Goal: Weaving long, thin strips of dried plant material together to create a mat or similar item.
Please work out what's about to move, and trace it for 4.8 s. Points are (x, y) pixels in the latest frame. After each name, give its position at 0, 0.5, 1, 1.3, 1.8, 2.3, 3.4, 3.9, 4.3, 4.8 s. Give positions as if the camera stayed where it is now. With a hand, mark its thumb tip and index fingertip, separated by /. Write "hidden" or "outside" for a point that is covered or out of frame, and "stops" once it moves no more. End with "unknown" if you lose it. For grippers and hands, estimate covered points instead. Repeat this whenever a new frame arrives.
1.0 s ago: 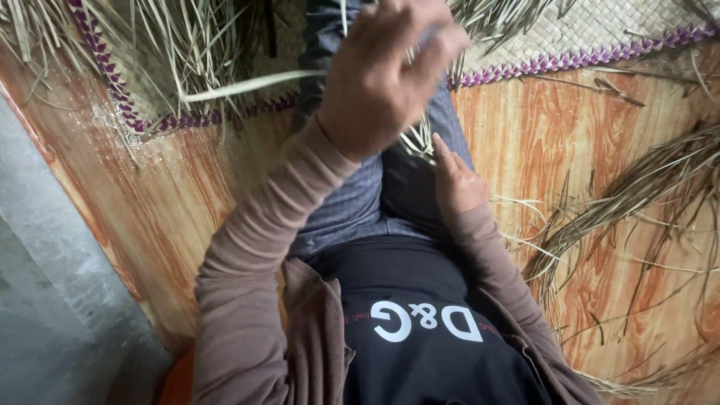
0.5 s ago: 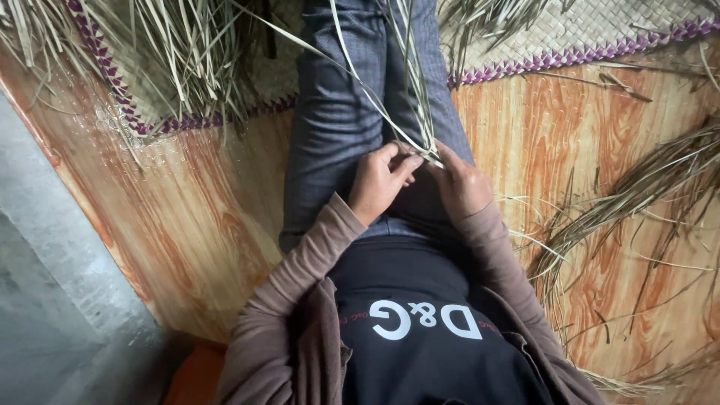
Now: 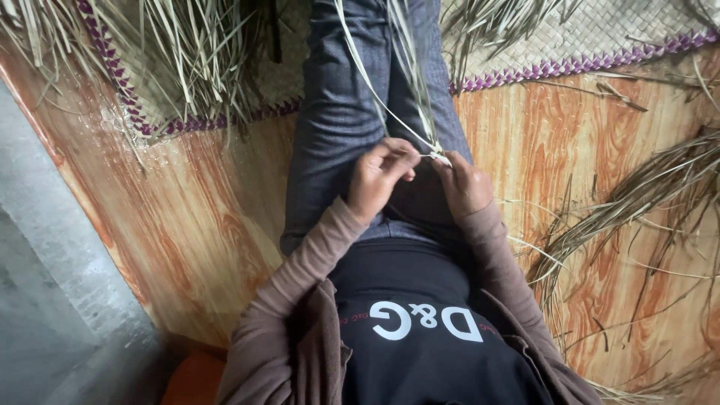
bunch of partly woven dried strips: (435, 151) (433, 147) (451, 137) (452, 137) (434, 146) (435, 142) (436, 129) (433, 126) (433, 126) (422, 147)
thin pale dried strip: (421, 156) (265, 210) (161, 246) (110, 263) stops
thin pale dried strip: hidden hidden hidden hidden hidden (420, 164) hidden (181, 259) stops
right hand: (434, 166)/(436, 159) (436, 162)/(442, 155) (447, 153)/(456, 146) (446, 156)/(454, 148) (435, 170)/(452, 140) (435, 168)/(442, 157) (443, 166)/(442, 146) (457, 156)/(454, 142) (459, 155)/(455, 143) (433, 166)/(437, 158)

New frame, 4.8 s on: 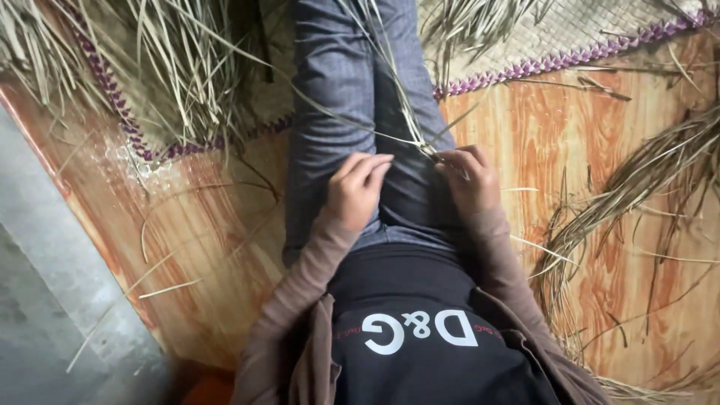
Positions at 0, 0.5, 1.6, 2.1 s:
bunch of partly woven dried strips: (424, 146) (409, 154) stops
left hand: (388, 164)/(391, 159) (429, 166)/(407, 153) (414, 157)/(411, 163) (406, 146)/(411, 162)
right hand: (436, 164)/(439, 155) (427, 167)/(426, 167) (429, 115)/(427, 120) (421, 160)/(427, 154)

